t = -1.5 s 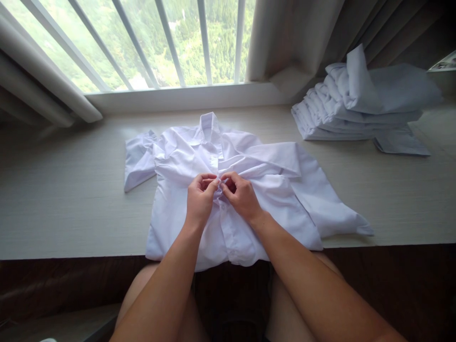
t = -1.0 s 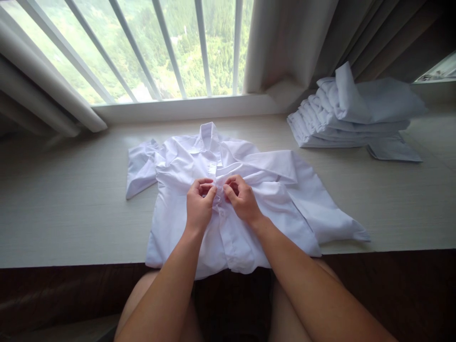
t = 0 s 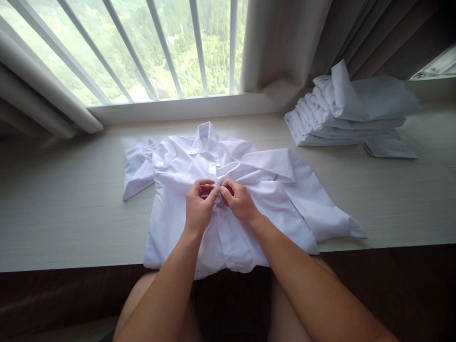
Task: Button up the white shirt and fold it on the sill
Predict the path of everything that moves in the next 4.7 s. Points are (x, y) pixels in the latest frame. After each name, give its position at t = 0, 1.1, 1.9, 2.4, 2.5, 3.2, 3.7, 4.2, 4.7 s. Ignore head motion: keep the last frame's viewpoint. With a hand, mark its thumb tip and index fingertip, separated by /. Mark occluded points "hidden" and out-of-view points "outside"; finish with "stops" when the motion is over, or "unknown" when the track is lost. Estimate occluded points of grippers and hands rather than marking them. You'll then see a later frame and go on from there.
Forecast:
white button-up shirt: (223, 209) (223, 209) (222, 208) (222, 208) (222, 208) (220, 216) (221, 223) (217, 217) (215, 211)
left hand: (220, 188)/(214, 184) (218, 188)/(213, 185) (218, 188)/(213, 185) (213, 187)/(209, 184) (210, 187)/(206, 184) (212, 207)/(212, 213) (210, 226)/(200, 242) (209, 198)/(207, 205) (209, 194)/(205, 201)
right hand: (220, 187)/(223, 195) (219, 188)/(222, 194) (218, 188)/(222, 195) (223, 184)/(224, 185) (223, 186)/(222, 183) (227, 198)/(224, 199) (231, 208)/(230, 210) (224, 197)/(223, 198) (217, 198)/(222, 197)

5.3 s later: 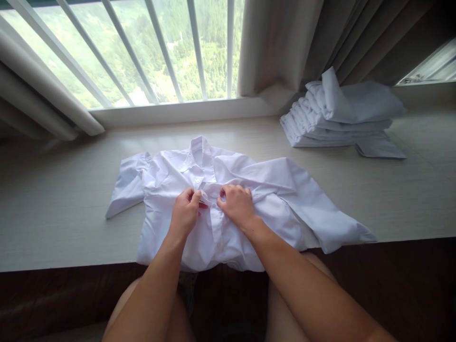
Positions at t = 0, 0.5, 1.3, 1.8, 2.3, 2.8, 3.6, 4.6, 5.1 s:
left hand: (204, 189)/(201, 200) (196, 192)/(194, 199) (197, 197)/(193, 191) (192, 195)/(191, 196) (179, 187)/(179, 186) (180, 182)/(182, 180) (190, 187)/(191, 184) (213, 192)/(208, 186) (213, 191)/(209, 188)
right hand: (220, 197)/(222, 197) (234, 181)/(232, 182) (236, 178)/(234, 181) (237, 180)/(235, 181) (242, 176)/(238, 178) (239, 173)/(238, 175) (230, 176)/(226, 184) (215, 190)/(212, 191) (213, 189)/(210, 191)

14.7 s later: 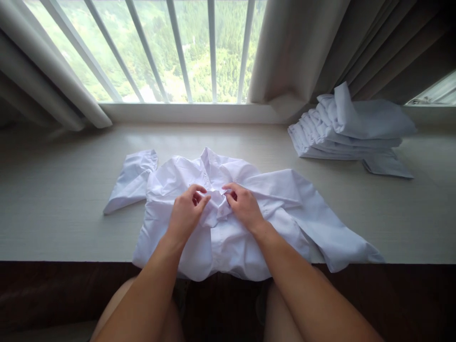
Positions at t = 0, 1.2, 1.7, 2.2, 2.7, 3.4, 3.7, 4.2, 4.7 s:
left hand: (211, 197)/(207, 195) (178, 178)/(178, 189) (164, 175)/(168, 186) (162, 175)/(166, 186) (199, 182)/(197, 189) (216, 188)/(214, 201) (218, 189)/(213, 206) (219, 195)/(219, 200) (220, 193)/(220, 200)
right hand: (226, 195)/(221, 189) (267, 171)/(262, 178) (246, 205)/(234, 188) (233, 209)/(228, 196) (231, 205)/(225, 209) (221, 198)/(218, 197) (220, 199)/(218, 197) (221, 197)/(216, 194) (224, 195)/(220, 195)

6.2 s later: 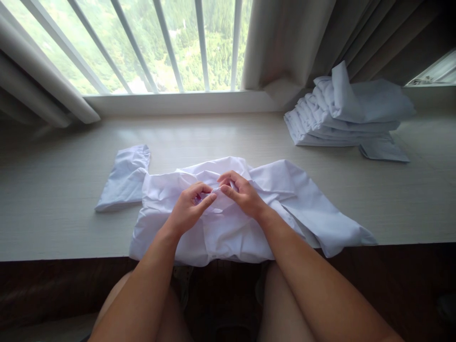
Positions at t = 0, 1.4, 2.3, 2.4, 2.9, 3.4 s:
white button-up shirt: (217, 213) (217, 218) outside outside hidden (208, 260)
left hand: (215, 194)/(213, 198) (189, 209)/(184, 205) (106, 284)/(106, 248) (90, 327)/(95, 244) unknown
right hand: (219, 186)/(218, 183) (232, 204)/(231, 201) (258, 273)/(246, 235) (268, 270)/(258, 240) unknown

